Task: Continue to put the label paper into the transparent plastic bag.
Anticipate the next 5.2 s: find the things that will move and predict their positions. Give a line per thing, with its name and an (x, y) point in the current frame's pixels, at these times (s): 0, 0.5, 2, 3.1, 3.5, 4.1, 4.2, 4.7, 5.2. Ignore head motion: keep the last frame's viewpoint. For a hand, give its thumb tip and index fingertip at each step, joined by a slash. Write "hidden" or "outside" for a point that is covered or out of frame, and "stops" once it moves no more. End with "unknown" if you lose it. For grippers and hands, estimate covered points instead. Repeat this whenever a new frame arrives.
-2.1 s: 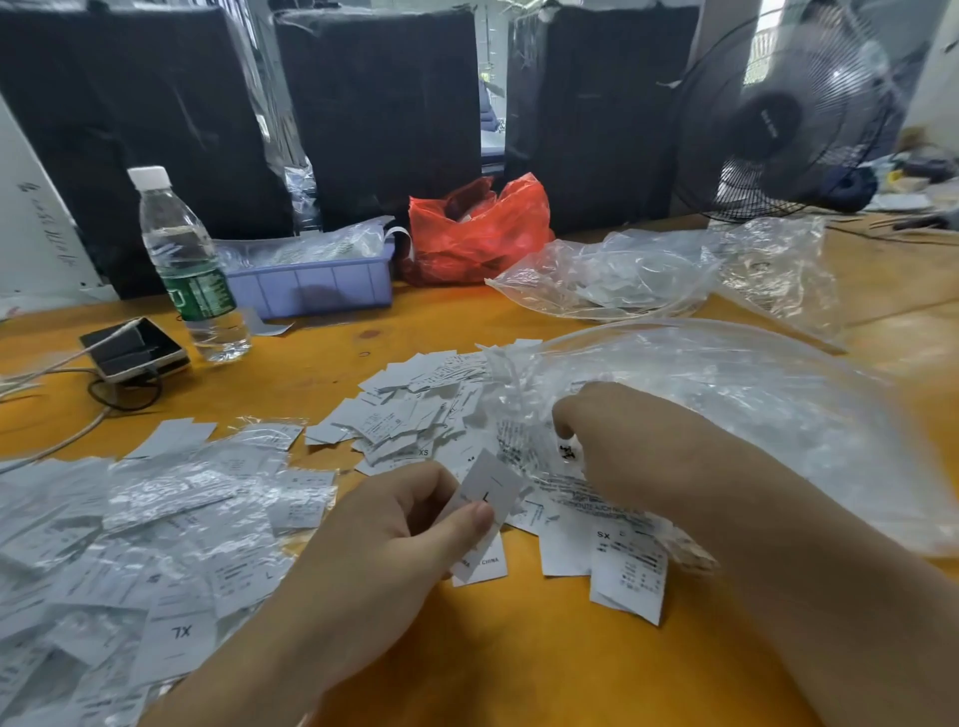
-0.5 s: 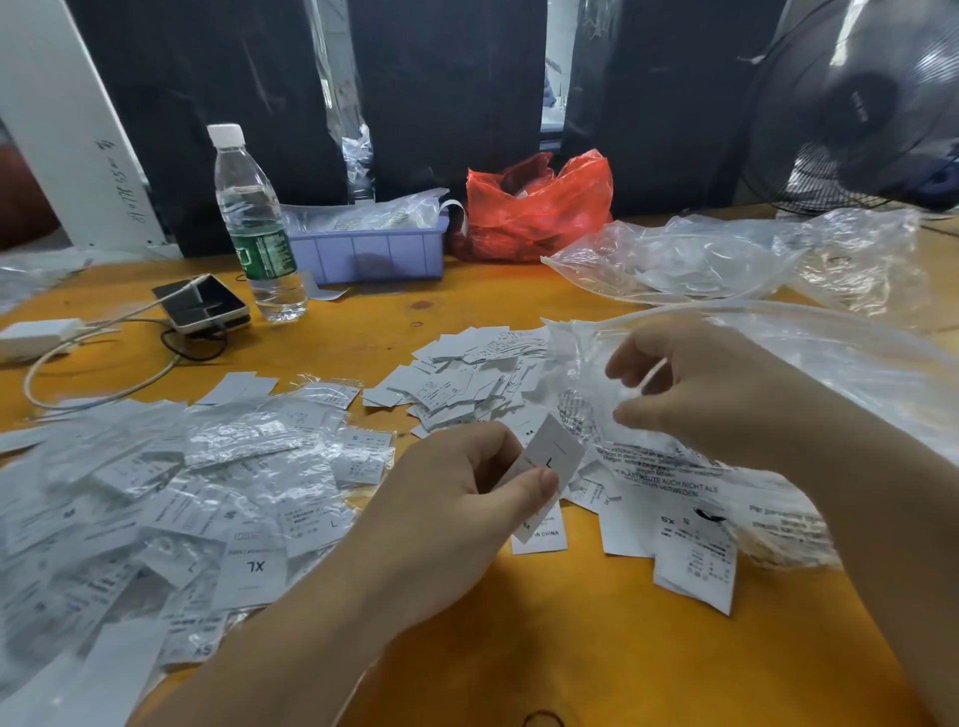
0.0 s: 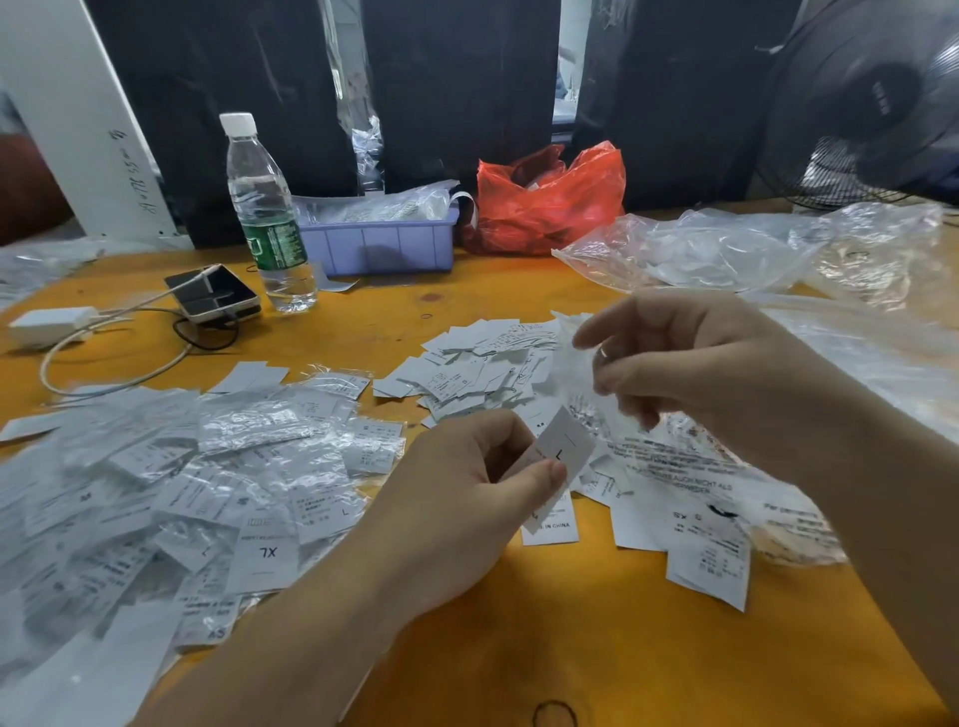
white size L label: (554, 462) (512, 466) (364, 435) (349, 439) (353, 441) (361, 488) (358, 486) (360, 480) (344, 474)
small clear plastic bag: (592, 382) (562, 423) (426, 400) (429, 423) stops
left hand: (570, 456)/(544, 480) (503, 439)/(549, 453) (394, 459)/(381, 482) (369, 437)/(389, 424) (360, 429)/(388, 416) (360, 450)/(395, 489) (357, 449)/(387, 491) (356, 441)/(387, 478) (343, 432)/(386, 464)
right hand: (591, 386)/(572, 351) (576, 416)/(535, 403) (428, 435)/(445, 444) (415, 467)/(445, 451) (416, 450)/(441, 461) (431, 458)/(434, 451) (433, 452)/(432, 456) (431, 447)/(439, 454) (433, 441)/(440, 458)

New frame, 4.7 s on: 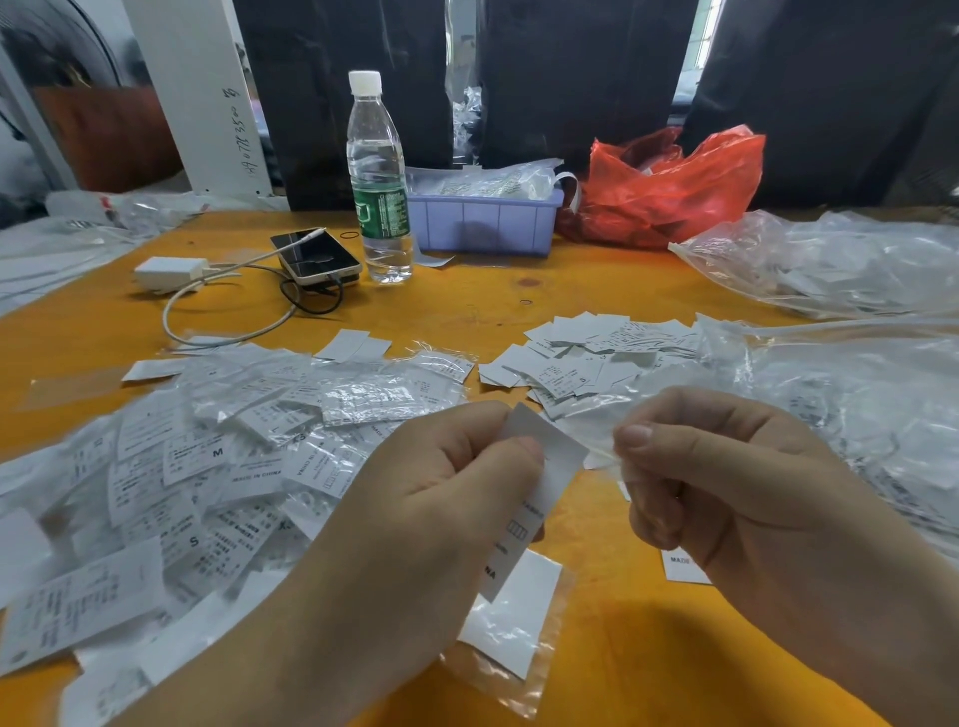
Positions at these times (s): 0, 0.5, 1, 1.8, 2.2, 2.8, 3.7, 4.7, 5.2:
white size L label: (529, 489) (515, 480) (531, 490) (567, 534) (568, 547) (529, 503) (523, 493) (575, 555) (552, 521)
small clear plastic bag: (614, 429) (611, 431) (607, 440) (608, 443) (605, 454) (635, 432) (621, 435) (608, 440) (616, 453)
left hand: (533, 445)/(553, 490) (517, 432)/(563, 476) (534, 448)/(552, 482) (580, 507)/(615, 537) (595, 497)/(612, 534) (538, 454)/(549, 490) (526, 437)/(560, 470) (579, 511)/(597, 531) (571, 474)/(577, 530)
right hand: (635, 469)/(621, 473) (636, 461)/(622, 478) (622, 470)/(618, 485) (622, 484)/(615, 498) (595, 497)/(586, 510) (631, 446)/(645, 504) (636, 457)/(647, 512) (608, 516)/(604, 507) (607, 507)/(586, 503)

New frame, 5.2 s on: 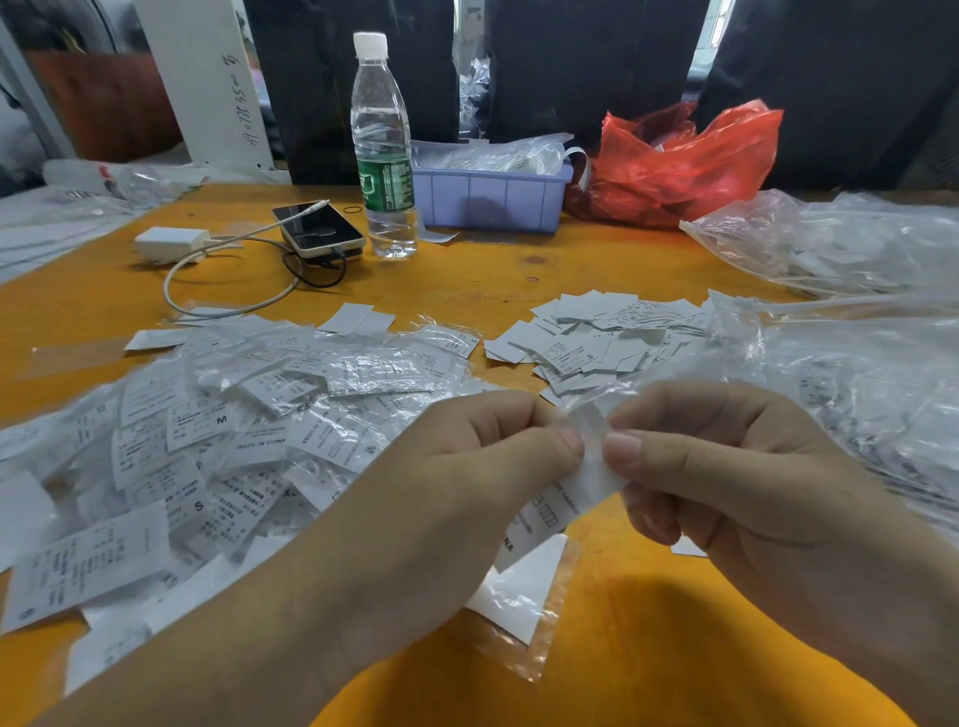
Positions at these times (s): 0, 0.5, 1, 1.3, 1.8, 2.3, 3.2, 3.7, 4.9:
white size L label: (562, 487) (590, 422) (649, 424) (639, 446) (601, 432) (483, 417) (488, 414) hidden hidden
small clear plastic bag: (629, 420) (643, 407) (657, 421) (639, 446) (601, 432) (487, 418) (491, 414) hidden hidden
left hand: (583, 441)/(588, 497) (541, 443)/(553, 469) (605, 440)/(596, 461) (594, 434)/(608, 420) (540, 427)/(552, 447) (467, 409)/(452, 424) (500, 473)/(524, 434) (417, 417)/(467, 364) (710, 350)/(719, 329)
right hand: (620, 473)/(597, 472) (640, 423)/(641, 435) (619, 473)/(589, 457) (595, 508)/(553, 478) (603, 469)/(586, 459) (595, 458)/(575, 410) (497, 599)/(454, 471) (528, 549)/(501, 477) unknown

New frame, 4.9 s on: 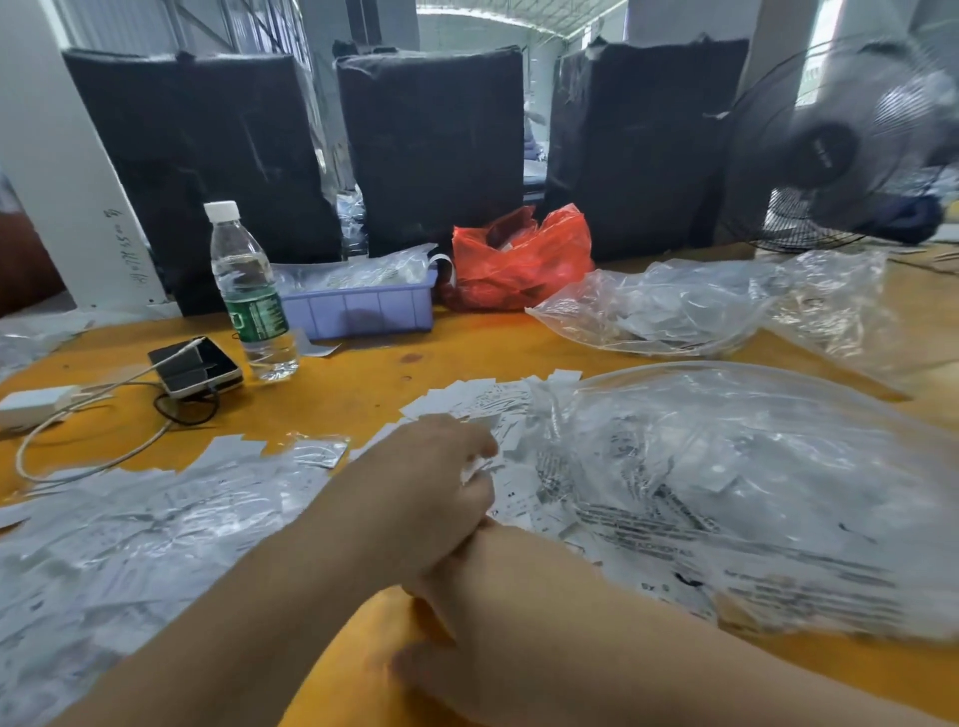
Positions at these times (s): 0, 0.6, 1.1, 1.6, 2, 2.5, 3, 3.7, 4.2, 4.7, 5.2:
white size M label: hidden hidden (530, 582) (527, 552) (500, 600) (497, 601) (363, 510) (287, 530) (284, 528) (320, 506) (344, 518)
small clear plastic bag: hidden hidden hidden hidden hidden (555, 450) (410, 484) (385, 544) (368, 531) (376, 517) (390, 469)
left hand: (494, 441)/(508, 418) (483, 503)/(488, 483) (556, 515)/(544, 489) (560, 508)/(559, 471) (528, 503)/(506, 481) (525, 627)/(501, 518) (412, 538)/(382, 521) (325, 589)/(338, 502) (336, 565)/(348, 534) (334, 573)/(357, 561) (313, 575)/(353, 585)

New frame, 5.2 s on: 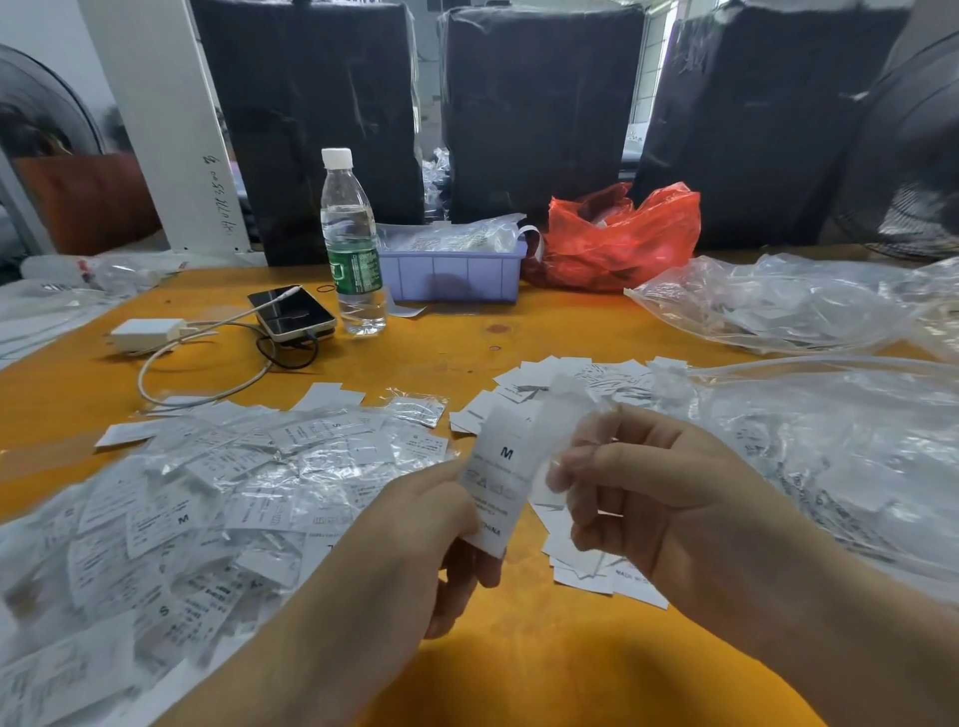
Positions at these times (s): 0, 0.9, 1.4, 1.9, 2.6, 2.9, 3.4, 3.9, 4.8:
white size M label: (501, 477) (523, 491) (553, 519) (556, 526) (532, 499) (532, 500) (523, 497) (511, 531) (503, 517)
small clear plastic bag: (563, 432) (611, 393) (608, 401) (602, 403) (604, 393) (602, 397) (594, 412) (579, 422) (587, 420)
left hand: (462, 530)/(498, 546) (491, 527)/(486, 553) (519, 540)/(522, 567) (519, 550)/(503, 588) (489, 536)/(479, 569) (509, 534)/(484, 571) (525, 500)/(533, 547) (522, 475)/(553, 514) (508, 457)/(552, 469)
right hand: (552, 492)/(582, 468) (607, 417)/(636, 424) (600, 433)/(623, 443) (594, 441)/(620, 445) (576, 435)/(612, 439) (583, 443)/(603, 444) (572, 460)/(586, 444) (539, 478)/(571, 441) (560, 466)/(579, 446)

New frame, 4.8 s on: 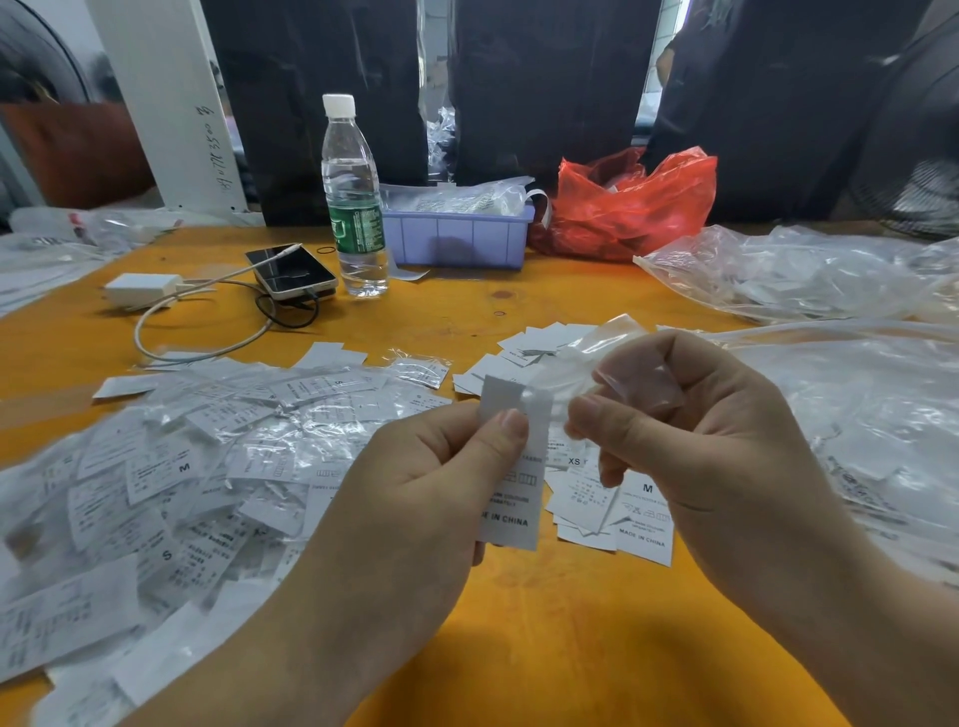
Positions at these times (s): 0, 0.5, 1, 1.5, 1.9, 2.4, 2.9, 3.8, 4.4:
white size M label: (514, 465) (524, 471) (521, 472) (539, 496) (537, 490) (530, 443) (534, 433) (529, 450) (527, 456)
small clear plastic bag: (602, 372) (612, 367) (607, 369) (586, 385) (585, 385) (585, 380) (591, 374) (584, 401) (571, 415)
left hand: (522, 404)/(565, 419) (532, 414)/(584, 432) (537, 408)/(575, 434) (554, 439)/(577, 488) (556, 436)/(569, 490) (554, 475)/(554, 507) (541, 473)/(567, 464) (533, 445)/(546, 472) (531, 451)/(537, 479)
right hand: (573, 417)/(591, 399) (575, 401)/(606, 399) (570, 410)/(602, 408) (568, 430)/(581, 418) (546, 439)/(574, 398) (548, 432)/(577, 391) (568, 420)/(585, 386) (541, 470)/(544, 415) (551, 453)/(525, 455)

